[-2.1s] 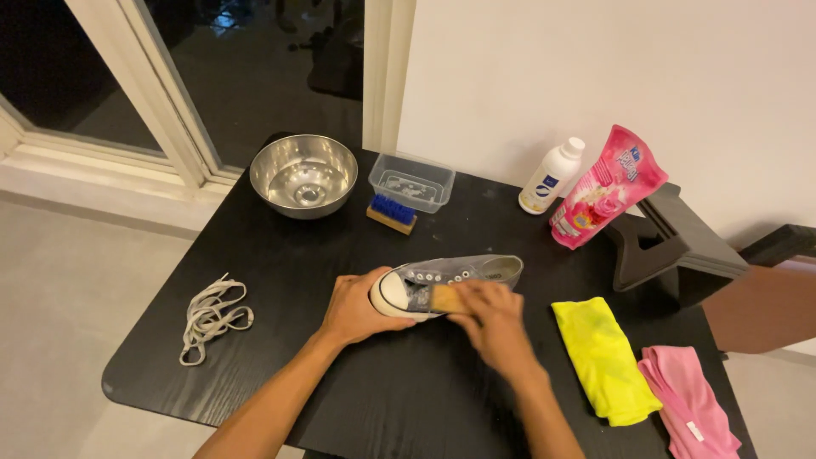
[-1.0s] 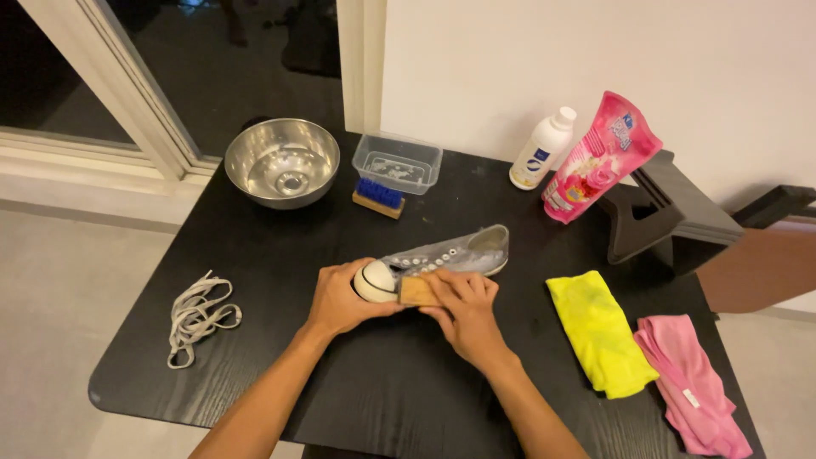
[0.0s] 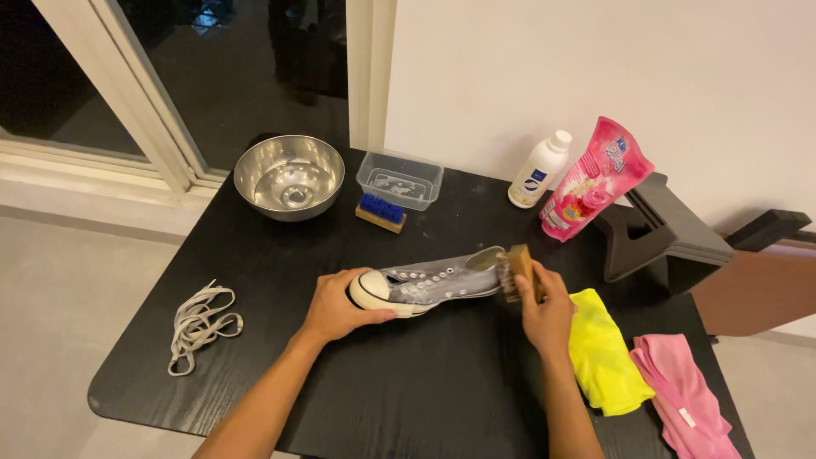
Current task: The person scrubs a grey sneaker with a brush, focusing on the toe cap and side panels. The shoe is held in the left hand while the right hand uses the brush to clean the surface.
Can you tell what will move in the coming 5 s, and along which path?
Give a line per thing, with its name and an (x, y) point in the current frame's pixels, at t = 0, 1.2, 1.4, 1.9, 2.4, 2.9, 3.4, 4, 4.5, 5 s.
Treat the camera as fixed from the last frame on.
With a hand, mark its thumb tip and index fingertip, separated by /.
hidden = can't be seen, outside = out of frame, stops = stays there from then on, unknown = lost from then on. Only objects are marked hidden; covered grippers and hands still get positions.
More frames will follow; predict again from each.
left hand: (395, 321)/(373, 275) (388, 337)/(376, 273) stops
right hand: (519, 277)/(532, 264) (521, 283)/(534, 262) (524, 284)/(543, 262) (523, 283)/(548, 257) (519, 282)/(537, 257) (514, 289)/(543, 261) (523, 283)/(538, 254) (515, 288)/(540, 260) (514, 290)/(534, 258) (525, 283)/(546, 254)

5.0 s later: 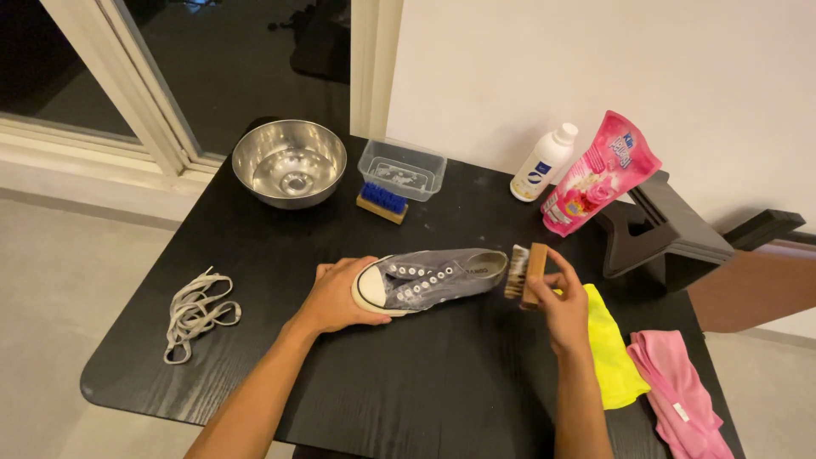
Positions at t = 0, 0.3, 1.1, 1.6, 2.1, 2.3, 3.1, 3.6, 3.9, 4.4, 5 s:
right hand: (529, 277)/(550, 249) (526, 278)/(545, 250) (522, 280)/(546, 252) (522, 273)/(538, 254) (525, 272)/(536, 256) (524, 272)/(535, 256) (527, 268)/(537, 253) (524, 270)/(539, 261) (524, 272)/(535, 264) (525, 276)/(541, 263) (525, 280)/(535, 270)

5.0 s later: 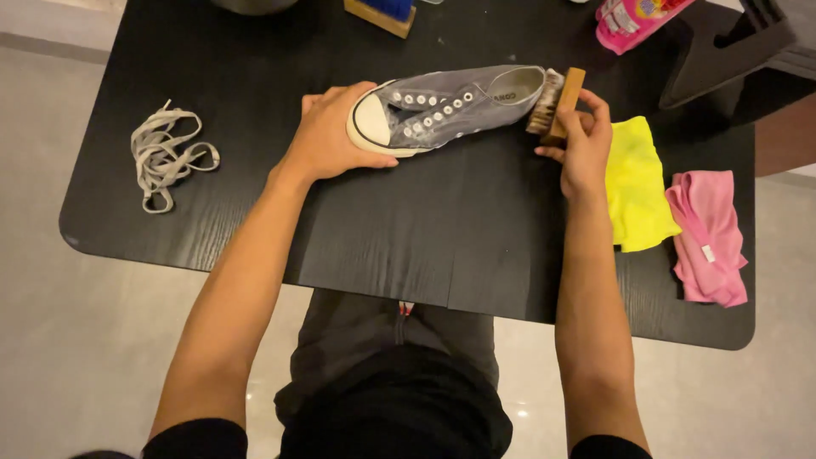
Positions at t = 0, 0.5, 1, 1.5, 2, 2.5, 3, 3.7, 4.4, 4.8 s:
grey canvas sneaker: (445, 108) (443, 101) (441, 104) (453, 99) (451, 94) (453, 94) (448, 97) (441, 97) (441, 95) (448, 91)
wooden brush with pale bristles: (557, 105) (560, 96) (570, 84) (549, 94) (560, 93) (571, 75) (517, 64) (458, 61) (455, 52) (428, 80)
left hand: (393, 169)/(381, 91) (392, 169)/(374, 85) (394, 169)/(374, 88) (409, 167)/(385, 89) (409, 161)/(384, 79) (398, 155)/(387, 66) (397, 158)/(392, 69) (397, 158)/(383, 69) stops
right hand: (561, 107)/(575, 94) (565, 98)/(587, 80) (576, 91)/(594, 71) (542, 102)/(593, 75) (551, 101)/(610, 72) (570, 95)/(598, 45) (524, 86)/(512, 47) (464, 83)/(464, 44) (465, 74)/(464, 63) (440, 100)/(427, 66)

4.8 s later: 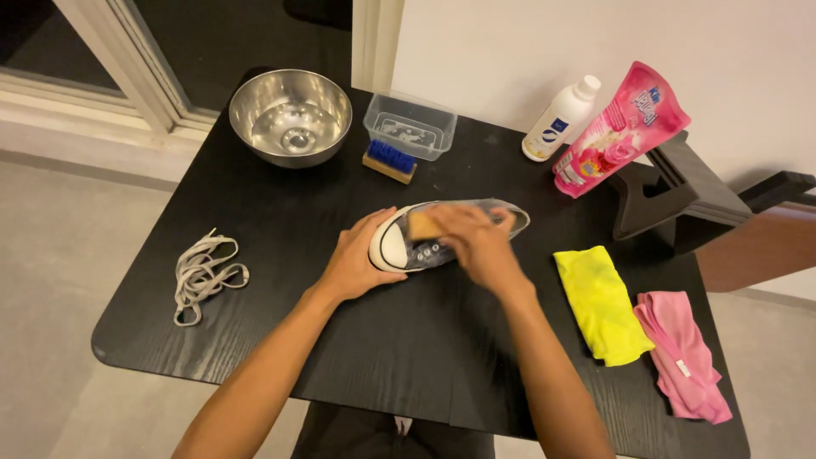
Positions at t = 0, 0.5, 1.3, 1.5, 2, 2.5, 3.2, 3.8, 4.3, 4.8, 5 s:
wooden brush with pale bristles: (430, 224) (469, 199) (436, 223) (458, 207) (443, 244) (498, 192) (464, 234) (427, 254) (539, 213) (519, 228) (519, 229)
left hand: (403, 282)/(394, 215) (405, 282)/(395, 213) (404, 279)/(394, 212) (404, 279)/(393, 212) (403, 283)/(392, 216) (406, 259)/(382, 219) (411, 264)/(386, 219) (412, 282)/(389, 221) (411, 276)/(388, 220) (406, 282)/(384, 222) (406, 282)/(384, 222)
right hand: (439, 239)/(429, 215) (474, 217)/(476, 197) (448, 231)/(441, 219) (472, 220)/(467, 214) (457, 253)/(458, 252) (503, 213)/(508, 178) (470, 251)/(468, 222) (435, 271)/(428, 244) (534, 227)/(560, 207) (515, 233)/(549, 205) (515, 235)/(550, 206)

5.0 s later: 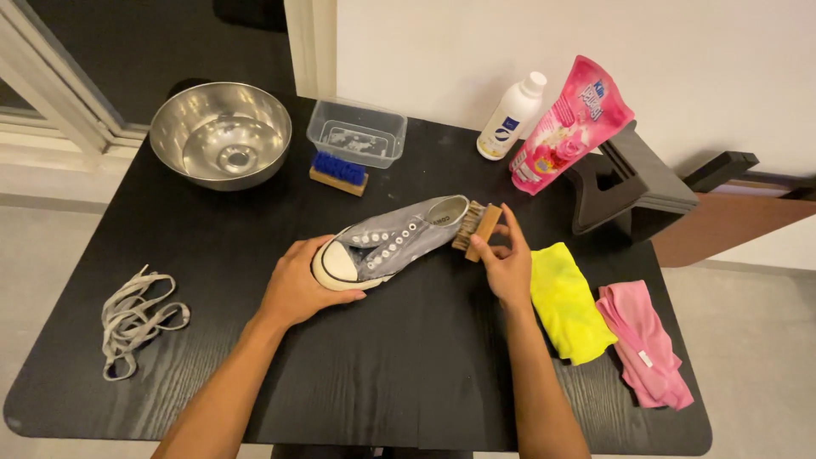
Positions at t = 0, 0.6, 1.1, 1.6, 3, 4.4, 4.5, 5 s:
grey canvas sneaker: (390, 244) (392, 244) (398, 242) (403, 242) (407, 245) (408, 244) (407, 242) (401, 241)
wooden brush with pale bristles: (477, 231) (487, 227) (503, 224) (497, 227) (433, 226) (445, 229) (443, 228) (413, 241)
left hand: (361, 301)/(334, 238) (361, 304)/(335, 237) (358, 301)/(339, 230) (357, 296)/(349, 228) (368, 298)/(352, 230) (368, 300)/(347, 229) stops
right hand: (473, 237)/(506, 204) (487, 230)/(513, 205) (496, 229)/(538, 201) (497, 238)/(510, 212) (433, 242)/(443, 218) (439, 245)/(449, 219) (435, 248)/(445, 220) (417, 270)/(416, 238)

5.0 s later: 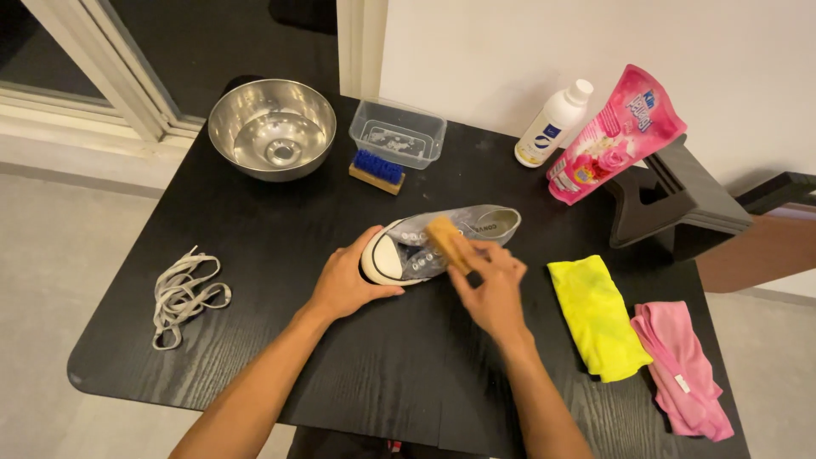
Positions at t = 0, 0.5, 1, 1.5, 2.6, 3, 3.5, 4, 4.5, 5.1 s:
wooden brush with pale bristles: (449, 244) (450, 244) (431, 253) (434, 263) (491, 244) (467, 252) (442, 262) (443, 259) (432, 264) (442, 257)
right hand: (450, 273)/(452, 241) (450, 272)/(456, 237) (436, 283)/(440, 250) (433, 290)/(444, 253) (477, 263)/(503, 241) (457, 272)/(480, 248) (432, 283)/(454, 255) (434, 281)/(458, 256) (421, 287)/(442, 259) (431, 279)/(449, 256)

